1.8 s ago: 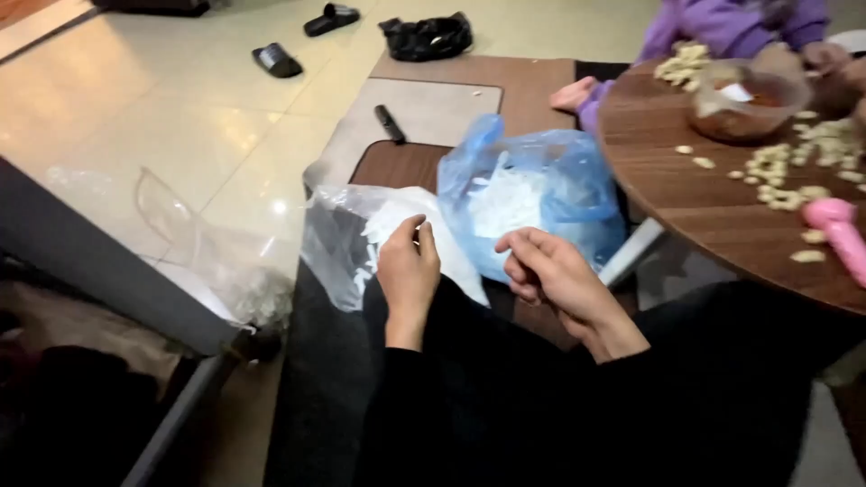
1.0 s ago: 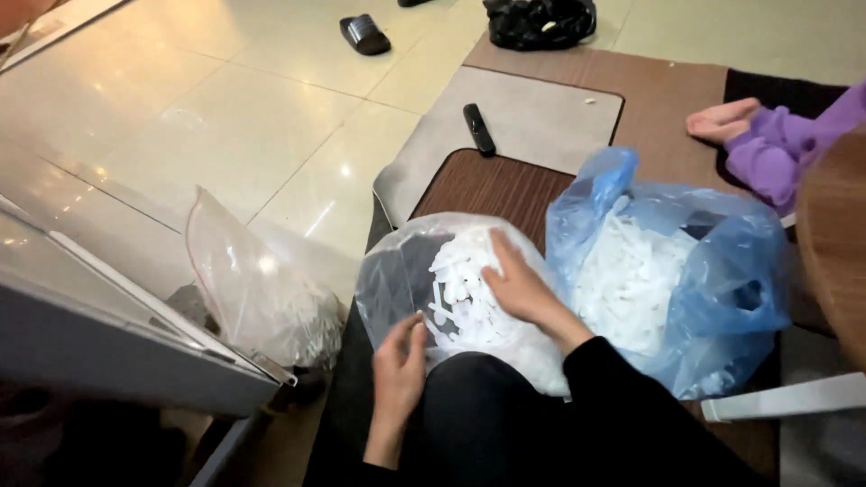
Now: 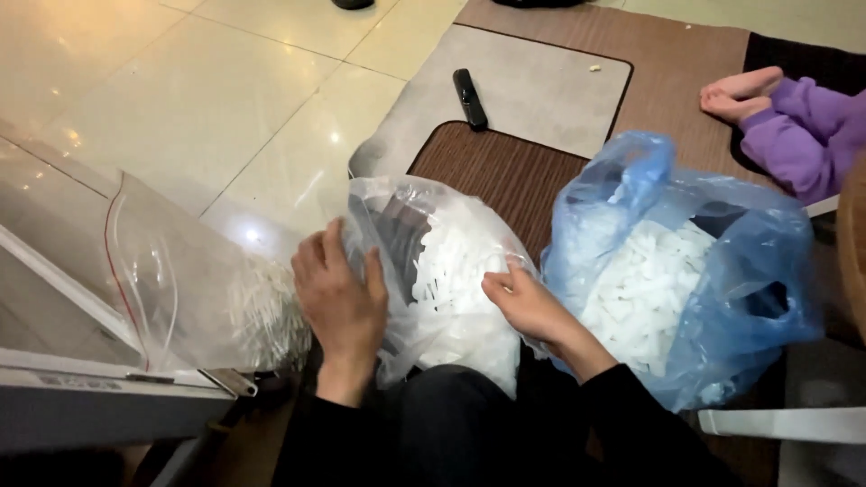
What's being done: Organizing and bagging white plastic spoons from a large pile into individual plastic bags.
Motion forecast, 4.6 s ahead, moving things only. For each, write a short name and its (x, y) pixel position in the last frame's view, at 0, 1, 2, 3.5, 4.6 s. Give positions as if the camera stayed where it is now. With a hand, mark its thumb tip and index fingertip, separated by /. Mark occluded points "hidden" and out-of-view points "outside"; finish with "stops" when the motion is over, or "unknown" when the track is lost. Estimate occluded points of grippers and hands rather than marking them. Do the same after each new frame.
clear plastic bag of white spoons: (440, 277) (431, 291) (437, 319) (460, 427) (460, 427)
bunch of white plastic spoons: hidden hidden (431, 268) outside outside
left hand: (371, 248)/(341, 222) (431, 287)/(422, 252) (420, 279)/(405, 305) outside/(647, 445) outside
right hand: (484, 285)/(511, 260) (514, 268)/(537, 242) (530, 259)/(521, 251) outside/(831, 450) outside

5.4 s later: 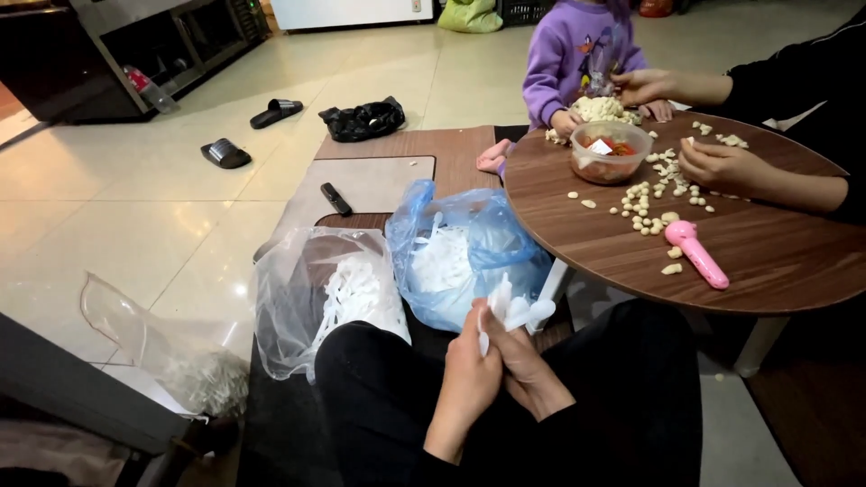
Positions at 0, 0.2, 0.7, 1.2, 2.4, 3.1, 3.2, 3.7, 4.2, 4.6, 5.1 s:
bunch of white plastic spoons: (503, 314) (507, 312) (506, 314) (505, 311) (486, 339) (483, 343) (484, 341) (504, 328) (539, 307) (527, 306) (534, 295)
left hand: (498, 341)/(485, 301) (508, 333)/(491, 295) (503, 349)/(478, 307) (508, 339)/(470, 305) (424, 285)/(438, 269) (442, 306)/(459, 296) (445, 305)/(458, 293) (458, 316)/(465, 320) (239, 351)/(231, 334) (474, 302)/(468, 293) (292, 292)/(291, 283)
right hand: (485, 312)/(471, 306) (510, 331)/(479, 312) (485, 324)/(472, 319) (475, 309)/(483, 322) (471, 327)/(465, 352) (466, 338)/(455, 346) (463, 338)/(455, 342) (487, 340)/(478, 339) (515, 301)/(512, 300) (500, 307)/(501, 300) (515, 290)/(502, 295)

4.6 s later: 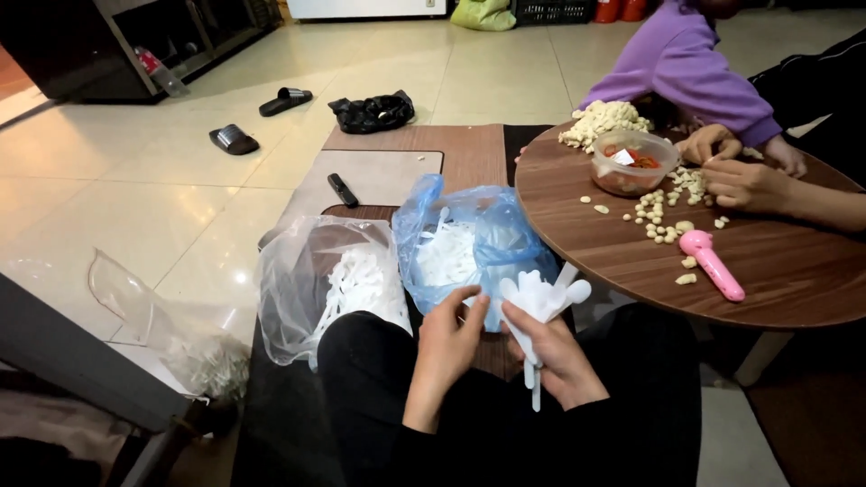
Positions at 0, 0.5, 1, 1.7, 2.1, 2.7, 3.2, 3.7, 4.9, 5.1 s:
bunch of white plastic spoons: (536, 308) (544, 298) (540, 301) (540, 307) (547, 304) (585, 312) (561, 298) (534, 306) (520, 327) (504, 353)
left hand: (485, 302)/(478, 293) (310, 280)/(309, 272) (366, 269)/(338, 250) (317, 279)/(310, 267) (435, 298)/(402, 275) (501, 358)/(492, 370) (442, 297)/(424, 295) (513, 326)/(505, 324) (532, 349)/(531, 286) (520, 306)/(511, 307)
right hand: (509, 309)/(509, 301) (525, 292)/(511, 297) (519, 302)/(509, 307) (511, 310)/(503, 309) (519, 298)/(513, 299) (587, 281)/(584, 283) (538, 292)/(534, 293) (512, 312)/(502, 323) (505, 334)/(493, 320) (496, 329)/(485, 323)

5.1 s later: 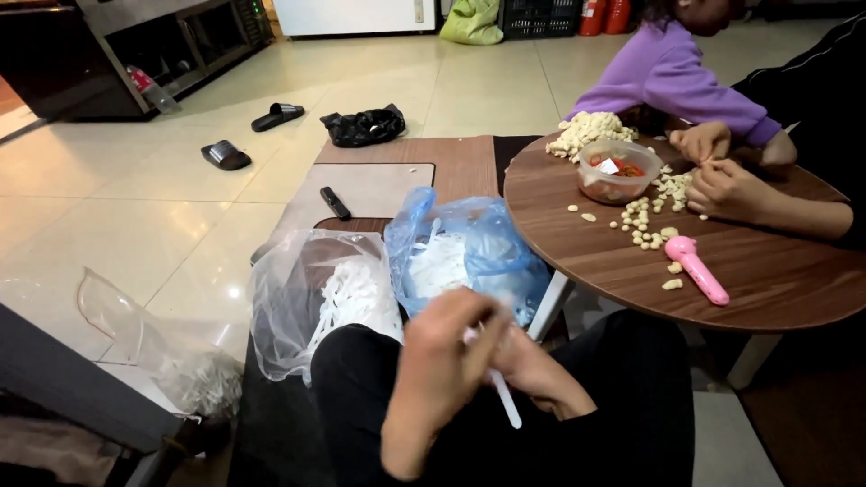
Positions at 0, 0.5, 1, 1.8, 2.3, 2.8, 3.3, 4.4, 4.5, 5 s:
bunch of white plastic spoons: (498, 363) (540, 306) (569, 300) (522, 309) (538, 301) (529, 305) (505, 315) (509, 310) (506, 309) (527, 300)
white plastic spoon: hidden hidden hidden hidden hidden hidden hidden hidden (475, 303) (288, 322)
left hand: (507, 317)/(498, 318) (435, 303)/(420, 289) (475, 329)/(473, 328) (445, 299)/(434, 287) (319, 294)/(305, 279) (445, 320)/(425, 302) (467, 307)/(462, 304) (475, 310)/(456, 277) (473, 309)/(471, 301) (248, 354)/(292, 347)
right hand: (490, 338)/(479, 332) (519, 302)/(513, 307) (556, 290)/(545, 287) (500, 310)/(494, 310) (515, 303)/(506, 313) (515, 307)/(502, 302) (490, 320)/(478, 328) (489, 322)/(485, 325) (487, 324)/(486, 330) (525, 308)/(508, 298)

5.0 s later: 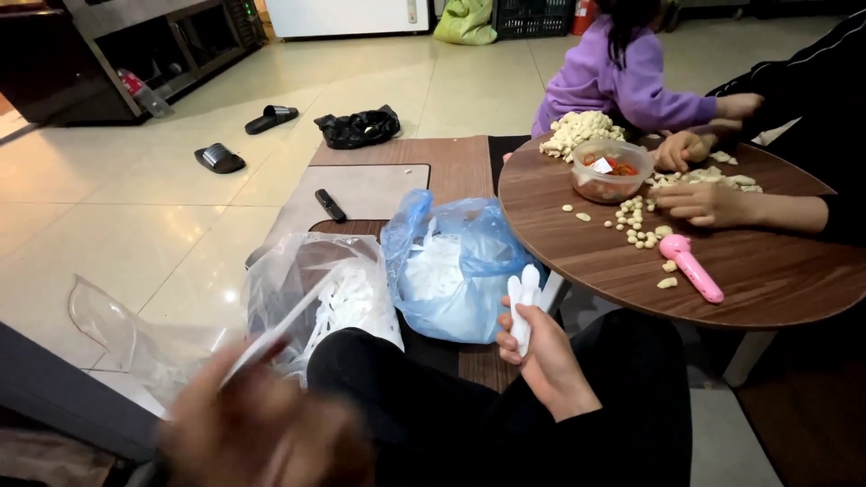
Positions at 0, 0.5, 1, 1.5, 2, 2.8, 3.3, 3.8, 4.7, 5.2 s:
bunch of white plastic spoons: (522, 300) (509, 304) (518, 296) (516, 302) (492, 314) (525, 302) (503, 320) (525, 299) (507, 310) (529, 300)
white plastic spoon: hidden hidden hidden hidden hidden hidden (471, 300) (404, 273) hidden hidden
left hand: (244, 357)/(288, 350) (446, 289)/(428, 278) (368, 280)/(360, 261) (449, 342)/(424, 335) (471, 307)/(464, 314) (423, 288)/(389, 255) (481, 307)/(468, 289) (395, 287)/(400, 285) (460, 297)/(439, 286) (352, 298)/(364, 284)
right hand: (520, 308)/(503, 299) (496, 315)/(488, 315) (506, 307)/(497, 308) (508, 314)/(496, 304) (481, 332)/(474, 337) (517, 307)/(506, 306) (490, 324)/(487, 332) (515, 306)/(505, 313) (500, 314)/(492, 327) (521, 306)/(508, 319)

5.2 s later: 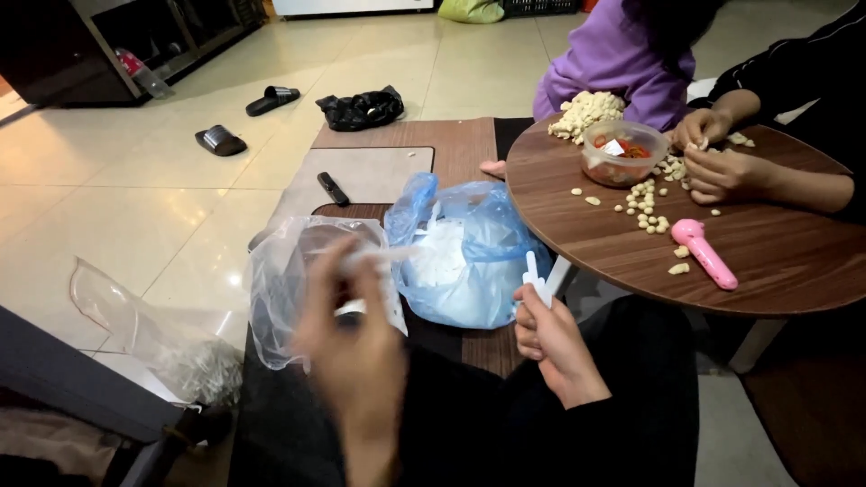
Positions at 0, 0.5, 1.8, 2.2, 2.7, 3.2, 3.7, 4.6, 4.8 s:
bunch of white plastic spoons: (536, 281) (537, 284) (531, 277) (519, 243) (517, 260) (505, 269) (521, 272) hidden hidden
white plastic spoon: hidden hidden hidden hidden hidden (441, 254) (412, 234) hidden hidden
white plastic spoon: hidden hidden hidden hidden hidden hidden hidden (461, 297) (447, 267)
left hand: (358, 277)/(370, 263) (350, 313)/(317, 284) (369, 375)/(334, 306) (414, 232)/(407, 217) (434, 284)/(435, 276) (446, 254)/(446, 252) (418, 251)/(409, 229) (450, 277)/(448, 283) (425, 250)/(426, 256)
right hand: (528, 288)/(514, 300) (529, 293)/(519, 281) (525, 284)/(508, 289) (516, 245)/(504, 242) (511, 259)/(500, 261) (497, 270)/(484, 276) (511, 278)/(503, 265) (471, 291)/(463, 309) (469, 260)/(461, 285)

